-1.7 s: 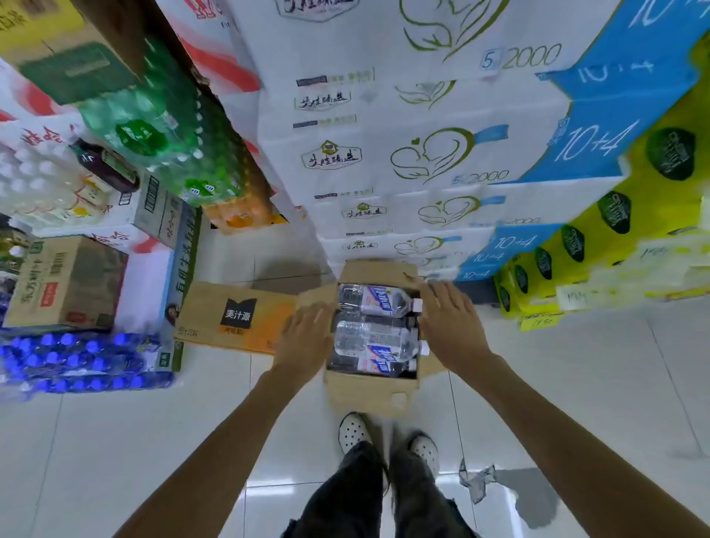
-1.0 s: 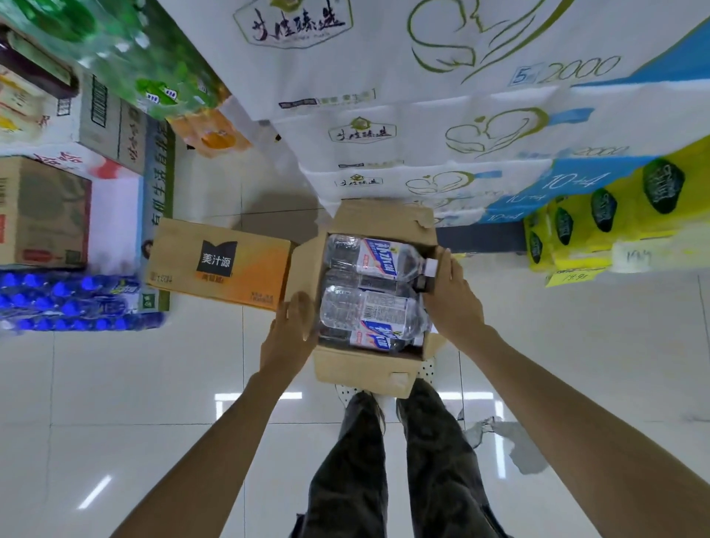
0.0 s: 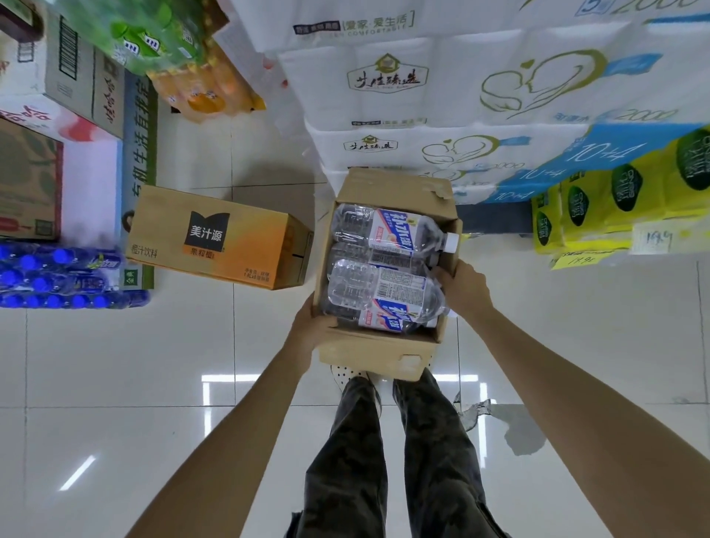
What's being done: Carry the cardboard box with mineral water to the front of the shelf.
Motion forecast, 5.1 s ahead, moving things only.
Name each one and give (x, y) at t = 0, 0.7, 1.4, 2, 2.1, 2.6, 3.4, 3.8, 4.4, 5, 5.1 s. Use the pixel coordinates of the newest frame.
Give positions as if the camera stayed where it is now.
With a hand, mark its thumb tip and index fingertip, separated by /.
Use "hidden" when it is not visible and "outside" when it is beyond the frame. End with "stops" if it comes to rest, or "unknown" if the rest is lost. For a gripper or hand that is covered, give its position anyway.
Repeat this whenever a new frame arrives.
open cardboard box: (388, 274) (387, 274) (383, 284) (351, 315) (332, 332) (158, 525) outside outside outside outside outside
blue-labelled water bottle: (393, 232) (393, 232) (384, 247) (325, 292) (297, 315) outside outside outside outside outside outside
blue-labelled water bottle: (388, 292) (388, 292) (390, 309) (362, 357) (341, 377) outside outside outside outside outside outside
blue-labelled water bottle: (384, 260) (384, 260) (383, 279) (348, 318) (328, 335) (143, 534) outside outside outside outside outside
blue-labelled water bottle: (379, 321) (379, 321) (377, 335) (367, 382) (351, 404) outside outside outside outside outside outside
left hand: (341, 321)/(336, 295) (338, 248)/(326, 264) (322, 260)/(314, 275) (272, 327)/(269, 357) (250, 353)/(248, 388) outside outside outside outside outside outside
right hand: (437, 266)/(442, 276) (440, 263)/(445, 259) (443, 266)/(450, 280) (405, 268)/(417, 280) (384, 274)/(403, 284) (178, 423)/(198, 442) outside outside outside outside outside

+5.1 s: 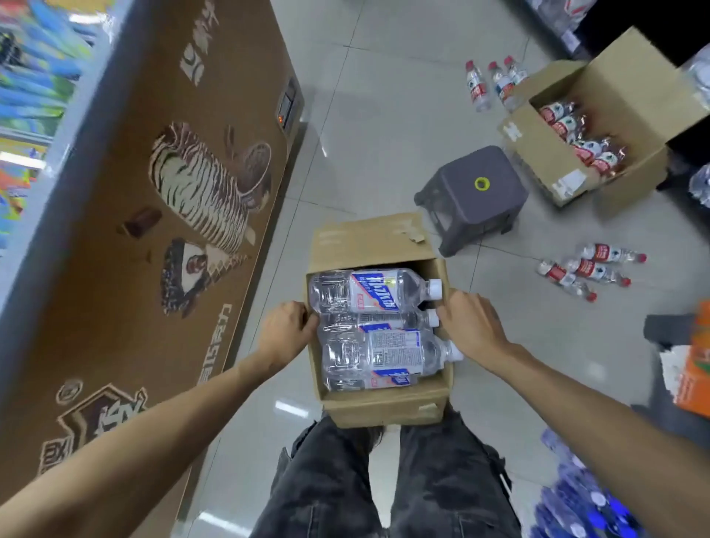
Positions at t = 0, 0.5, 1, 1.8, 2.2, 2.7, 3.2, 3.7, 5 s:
open cardboard box: (379, 322) (382, 120) outside outside outside outside outside outside outside
blue-labelled water bottle: (374, 291) (379, 95) outside outside outside outside outside outside outside
blue-labelled water bottle: (388, 352) (390, 141) outside outside outside outside outside outside outside
blue-labelled water bottle: (377, 322) (382, 133) outside outside outside outside outside outside hidden
blue-labelled water bottle: (379, 379) (382, 172) (385, 6) outside outside outside outside outside outside
left hand: (313, 312)/(301, 330) (325, 114)/(314, 121) outside outside outside outside outside outside outside
right hand: (449, 306)/(455, 319) (440, 103)/(447, 117) outside outside outside outside outside outside outside

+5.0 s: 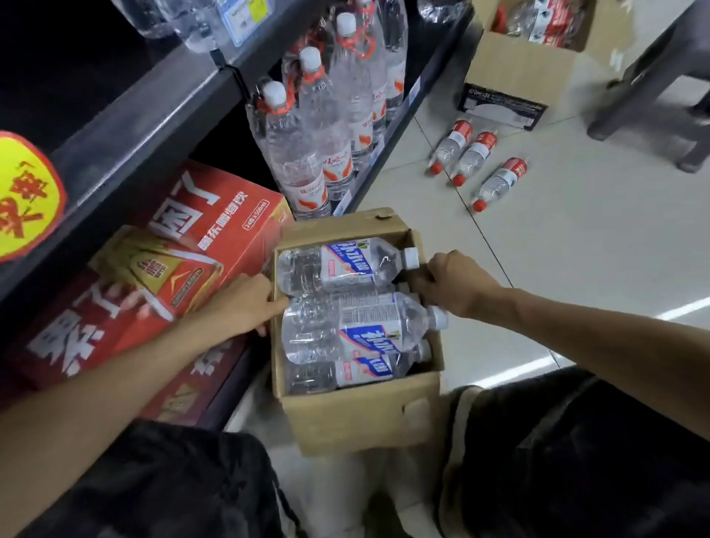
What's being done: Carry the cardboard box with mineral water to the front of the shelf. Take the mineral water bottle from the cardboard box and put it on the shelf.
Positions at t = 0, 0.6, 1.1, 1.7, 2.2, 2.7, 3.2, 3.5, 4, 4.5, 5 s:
open cardboard box: (355, 333) (361, 271) stops
blue-labelled water bottle: (346, 264) (348, 252) (347, 248) (268, 203) outside outside outside outside outside outside outside
blue-labelled water bottle: (361, 325) (351, 314) (356, 311) (373, 263) outside outside outside outside outside outside outside
blue-labelled water bottle: (355, 368) (352, 345) stops
left hand: (294, 299)/(271, 323) (352, 280)/(349, 229) (360, 278)/(363, 226) (279, 240)/(233, 188) unknown
right hand: (414, 277)/(438, 290) (381, 324)/(393, 283) (395, 347)/(403, 285) (350, 302)/(360, 226) unknown

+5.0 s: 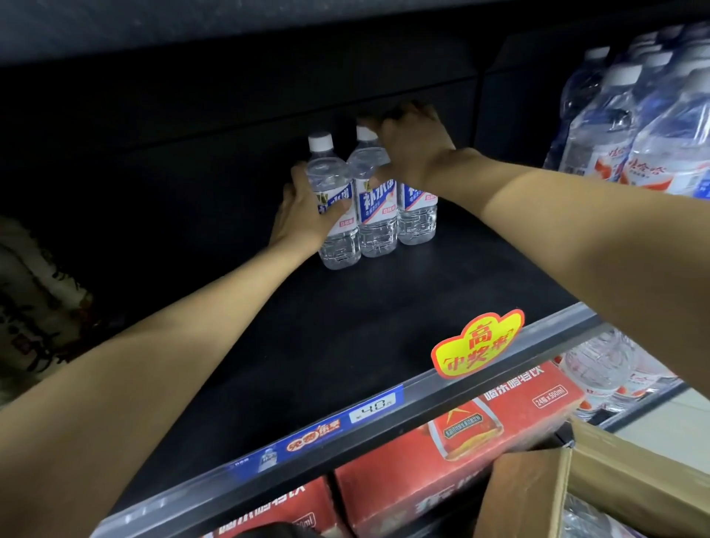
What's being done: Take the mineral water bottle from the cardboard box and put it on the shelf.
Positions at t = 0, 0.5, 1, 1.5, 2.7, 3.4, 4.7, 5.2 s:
blue-labelled water bottle: (601, 521) (601, 521) (601, 521) (601, 521) outside (623, 489) (570, 452) (560, 340)
left hand: (348, 198)/(309, 163) (346, 229)/(323, 190) (419, 243)/(427, 192) (668, 449)/(689, 397) outside outside/(673, 477) outside/(604, 441) (696, 454)/(612, 300)
right hand: (376, 176)/(361, 118) (409, 205)/(394, 152) (579, 259)/(564, 197) outside outside outside outside outside

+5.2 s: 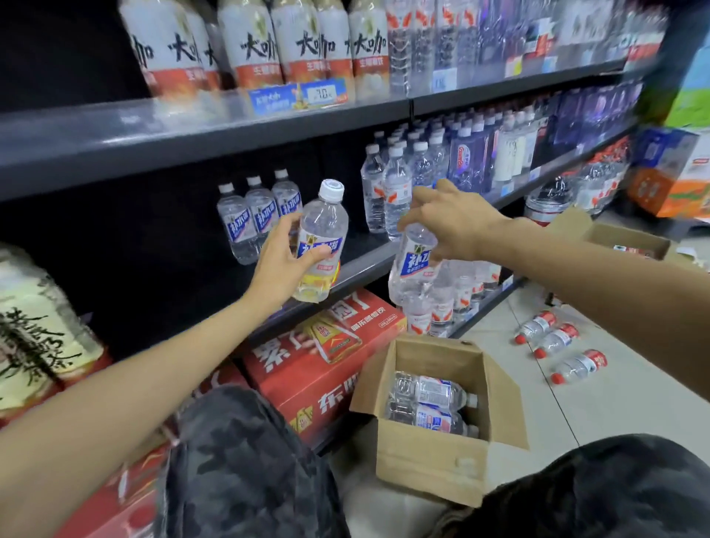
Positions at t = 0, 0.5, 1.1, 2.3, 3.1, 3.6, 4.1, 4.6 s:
blue-labelled water bottle: (319, 242) (235, 218) (201, 246) (206, 233) (208, 232) (210, 238) stops
blue-labelled water bottle: (415, 258) (316, 208) (266, 226) (242, 236) (236, 236) (216, 243) (167, 256) (172, 242)
left hand: (330, 247)/(312, 217) (246, 228)/(219, 196) (211, 243)/(180, 231) (217, 228)/(190, 225) (199, 220)/(185, 216) (220, 243)/(206, 216) (166, 248)/(150, 225) (170, 234)/(155, 217)
right hand: (432, 259)/(400, 225) (343, 201)/(302, 177) (292, 218)/(254, 206) (250, 246)/(230, 195) (239, 246)/(223, 192) (234, 243)/(203, 197) (245, 258)/(245, 251) (250, 262)/(249, 258)

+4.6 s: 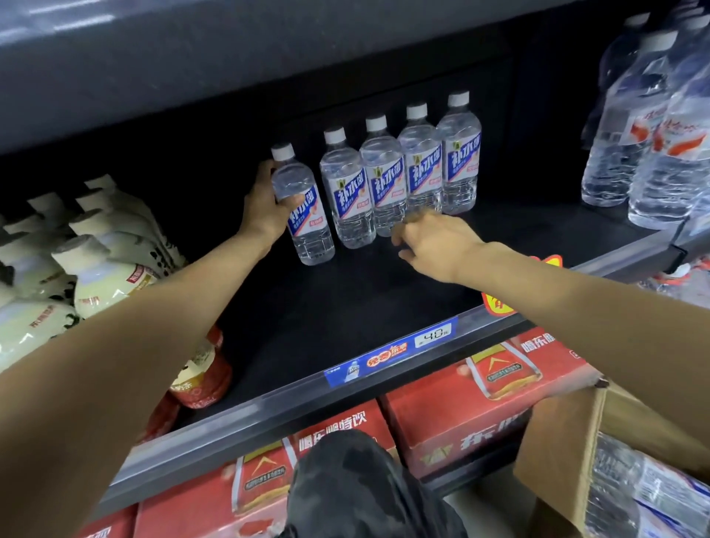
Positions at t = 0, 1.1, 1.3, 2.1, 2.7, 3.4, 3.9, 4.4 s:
blue-labelled water bottle: (302, 205) (317, 207) stops
blue-labelled water bottle: (657, 479) (657, 479) (657, 479) (657, 479) (657, 482) outside (700, 428) (646, 416)
blue-labelled water bottle: (638, 518) (638, 518) (638, 518) (638, 518) (613, 529) (622, 529) (600, 515) (609, 510)
left hand: (300, 193)/(283, 168) (385, 215)/(390, 186) (493, 235)/(500, 208) (677, 481)/(705, 457) (665, 512)/(672, 464) outside outside (694, 469)/(652, 384)
right hand: (402, 246)/(400, 237) (537, 255)/(524, 233) (671, 311)/(651, 281) outside outside/(691, 508) outside outside/(679, 516) outside/(690, 507)

